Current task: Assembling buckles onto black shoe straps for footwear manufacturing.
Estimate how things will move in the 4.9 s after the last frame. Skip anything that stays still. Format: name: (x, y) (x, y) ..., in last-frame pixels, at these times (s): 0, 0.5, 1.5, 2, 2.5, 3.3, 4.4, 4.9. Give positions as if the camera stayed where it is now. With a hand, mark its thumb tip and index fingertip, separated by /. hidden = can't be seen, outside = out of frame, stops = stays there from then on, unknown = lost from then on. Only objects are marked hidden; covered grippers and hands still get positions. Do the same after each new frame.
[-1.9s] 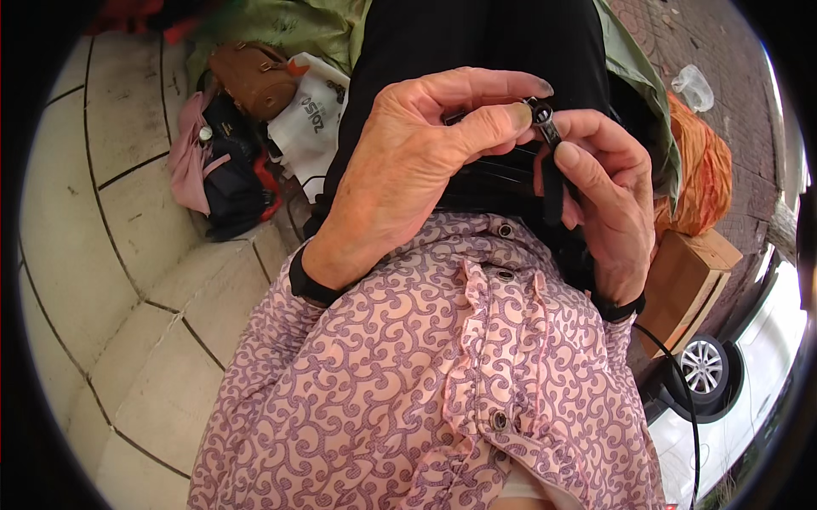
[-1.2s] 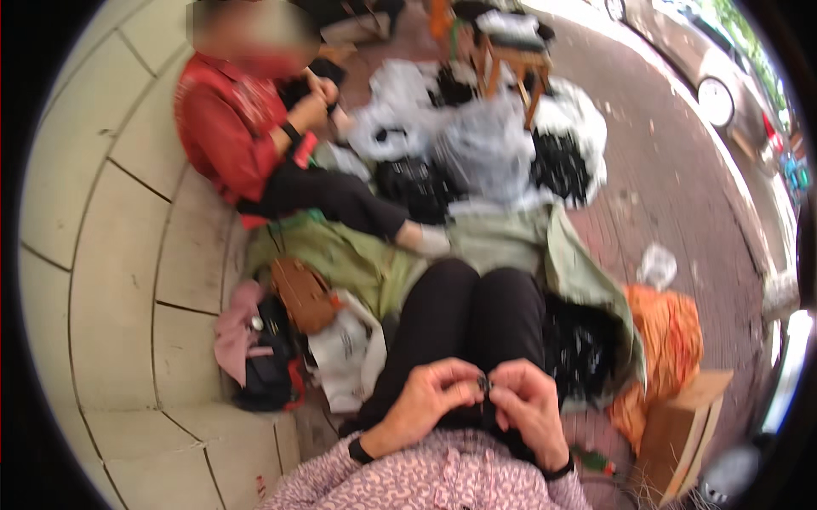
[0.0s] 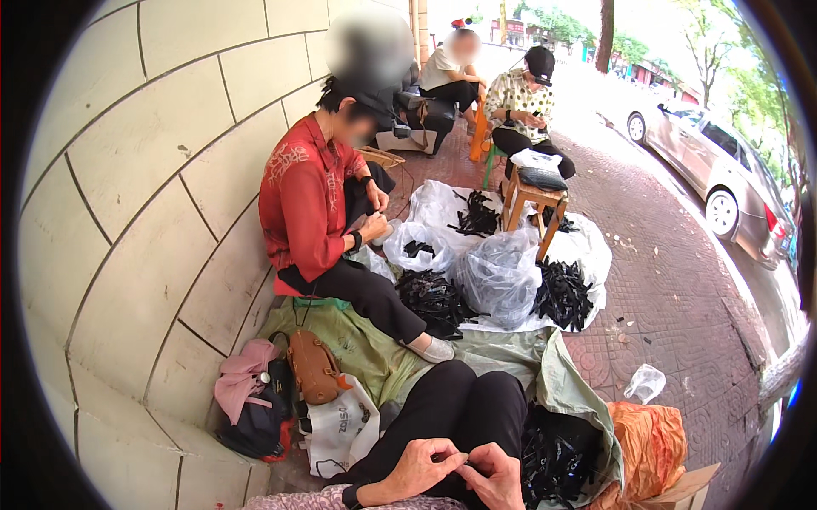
black shoe strap with metal buckle: (462, 462) hidden hidden hidden hidden (458, 486) (464, 467) (467, 472)
left hand: (463, 456)/(457, 459) (435, 465)/(427, 473) (497, 438)/(492, 450) (479, 456)/(476, 465) (470, 482)/(467, 489) (452, 474)/(440, 489) (449, 456)/(452, 459) (465, 451)/(455, 463)
right hand: (463, 464)/(472, 461) (433, 479)/(447, 475) (438, 507)/(443, 509) (437, 495)/(444, 497) (438, 499)/(446, 499) (458, 498)/(463, 484) (472, 474)/(473, 467) (476, 475)/(477, 464)

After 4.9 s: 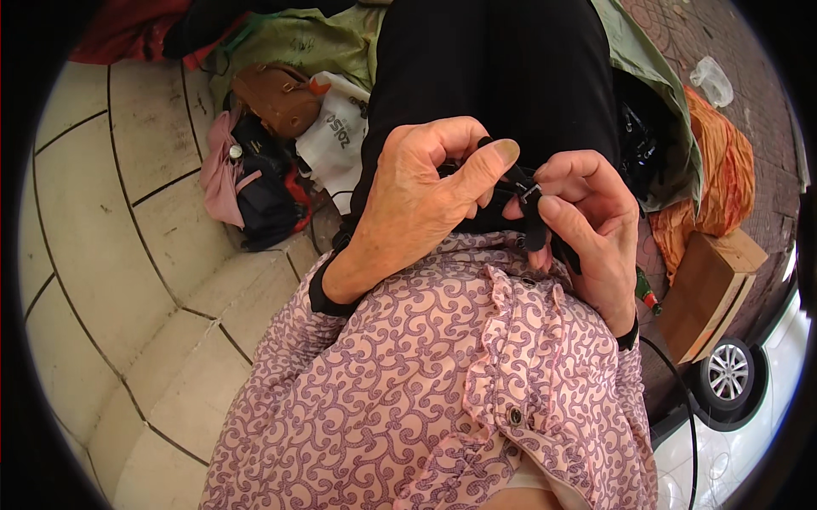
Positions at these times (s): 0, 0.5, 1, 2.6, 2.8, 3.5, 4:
black shoe strap with metal buckle: (527, 195) (524, 202) (527, 207) (541, 207) (541, 204) (543, 192) (552, 198)
handful of metal buckles: (448, 167) (453, 174) (458, 175) (472, 184) (472, 183) (475, 185) (483, 195)
left hand: (512, 147)/(498, 175) (518, 149)/(481, 191) (525, 151)/(488, 196) (530, 179)/(515, 192) (532, 171)/(519, 191) (532, 171)/(514, 190) (540, 178)/(521, 197)
right hand: (545, 202)/(542, 172) (529, 223)/(540, 189) (529, 225)/(544, 196) (542, 218)/(553, 201) (541, 220)/(553, 202) (536, 216)/(552, 202) (536, 226)/(550, 211)

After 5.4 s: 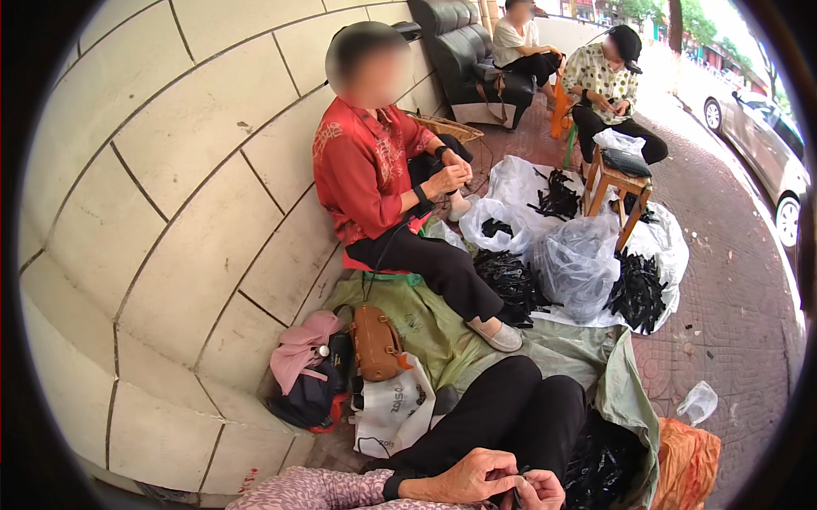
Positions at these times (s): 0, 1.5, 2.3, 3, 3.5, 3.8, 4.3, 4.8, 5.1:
black shoe strap with metal buckle: (518, 477) (513, 472) hidden hidden (500, 422) (505, 433) (513, 442) (512, 456) (520, 450)
left hand: (517, 481)/(507, 478) (511, 474)/(501, 474) (500, 428)/(494, 423) (494, 415)/(487, 414) (500, 427)/(495, 427) (505, 439)/(497, 437) (511, 442)/(504, 439) (515, 435)/(509, 441) (514, 430)/(510, 443)
right hand: (521, 478)/(525, 476) (516, 477)/(517, 472) (506, 436)/(512, 429) (500, 423)/(506, 417) (504, 431)/(512, 426) (509, 440)/(517, 436) (517, 448)/(524, 442) (522, 449)/(521, 437) (524, 455)/(532, 435)

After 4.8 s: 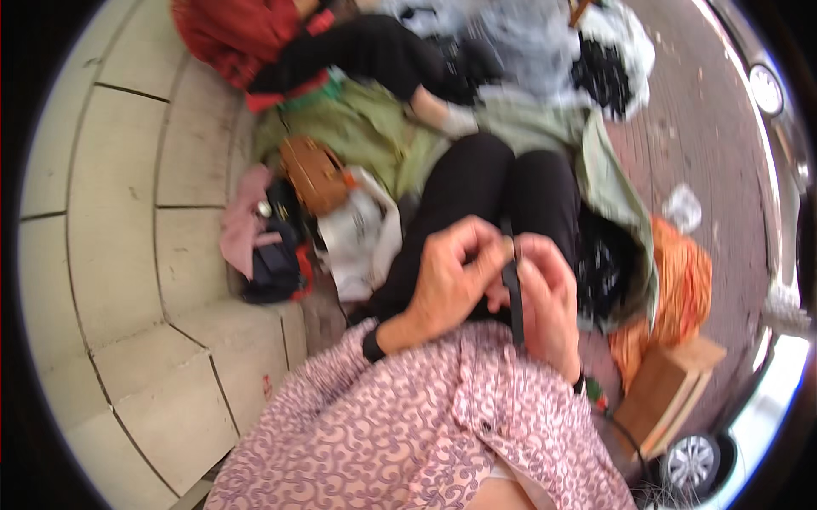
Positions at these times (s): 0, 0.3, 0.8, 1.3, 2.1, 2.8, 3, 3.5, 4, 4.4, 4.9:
black shoe strap with metal buckle: (512, 274) (520, 266) (510, 280) (479, 321) (505, 277) (515, 287) (513, 290) (513, 294) (504, 287) stops
left hand: (509, 245)/(502, 253) (506, 238)/(504, 257) (494, 280)/(500, 297) (453, 298)/(445, 323) (507, 294)/(498, 293) (510, 302)/(500, 294) (506, 305)/(496, 297) (504, 305)/(496, 301) (504, 305)/(494, 303) (504, 312)/(488, 309) (504, 304)/(485, 305)
right hand: (522, 264)/(516, 246) (528, 272)/(530, 242) (517, 296)/(527, 258) (494, 341)/(507, 306) (503, 303)/(519, 277) (537, 282)/(537, 289) (530, 293)/(535, 294) (526, 297)/(528, 295) (515, 289)/(515, 279) (512, 284)/(508, 279) (519, 278)/(516, 277)

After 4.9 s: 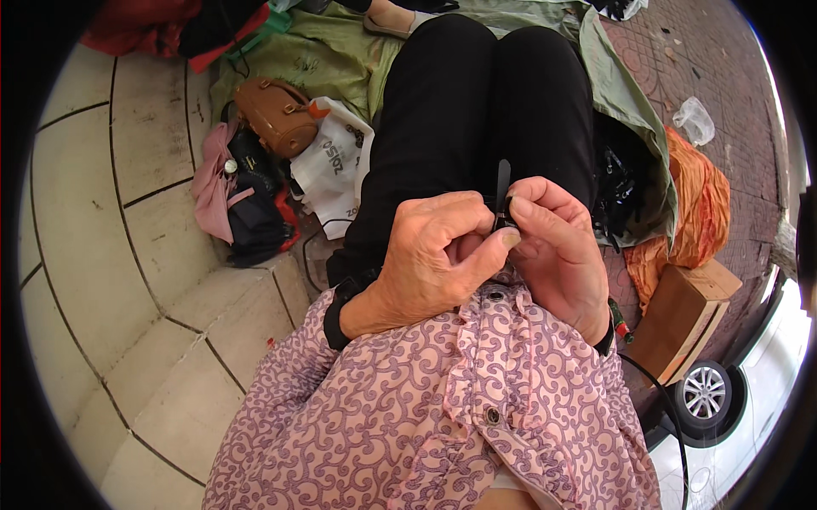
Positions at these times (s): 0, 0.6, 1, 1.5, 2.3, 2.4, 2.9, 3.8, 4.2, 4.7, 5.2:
black shoe strap with metal buckle: (503, 217) (512, 223) (510, 238) (560, 219) hidden hidden hidden hidden hidden hidden hidden
black shoe strap: hidden hidden hidden hidden hidden hidden hidden (515, 208) (506, 210) (516, 243) (524, 222)
small metal buckle: hidden hidden hidden hidden (471, 217) (470, 218) (483, 212) (396, 172) hidden hidden hidden
handful of metal buckles: hidden hidden hidden hidden (468, 222) (468, 223) (437, 215) (384, 202) hidden hidden hidden
left hand: (506, 236)/(480, 240) (513, 252)/(489, 250) (505, 275)/(487, 269) (478, 228)/(489, 246) (443, 160)/(511, 161) (444, 160)/(507, 163) (468, 196)/(500, 194) (387, 165)/(414, 154) (450, 206)/(470, 187) (474, 216)/(497, 199) (486, 216)/(510, 205)
right hand: (523, 201)/(518, 198) (532, 200)/(525, 193) (531, 216)/(522, 212) (597, 187)/(593, 181) (487, 233)/(488, 215) (492, 231)/(492, 213) (545, 200)/(545, 190) (565, 223)/(574, 216) (584, 228)/(594, 218) (542, 253)/(534, 224) (538, 242)/(527, 199)

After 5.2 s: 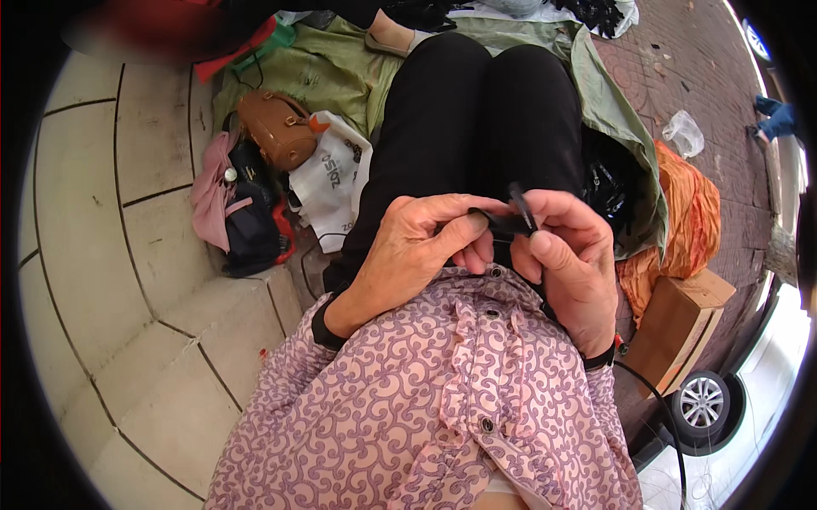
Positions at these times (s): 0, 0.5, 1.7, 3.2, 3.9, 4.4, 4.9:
black shoe strap: (516, 222) (542, 209) (494, 214) (478, 206) (473, 198) stops
left hand: (479, 217)/(502, 207) (476, 197)/(492, 163) (458, 176)/(490, 184) (458, 187)/(475, 188) (456, 192)/(467, 193) (449, 191)/(462, 184) (449, 193)/(462, 182)
right hand: (530, 238)/(519, 199) (551, 219)/(548, 206) (510, 231)/(513, 218) (495, 223)/(494, 216) (489, 220)/(491, 209) stops

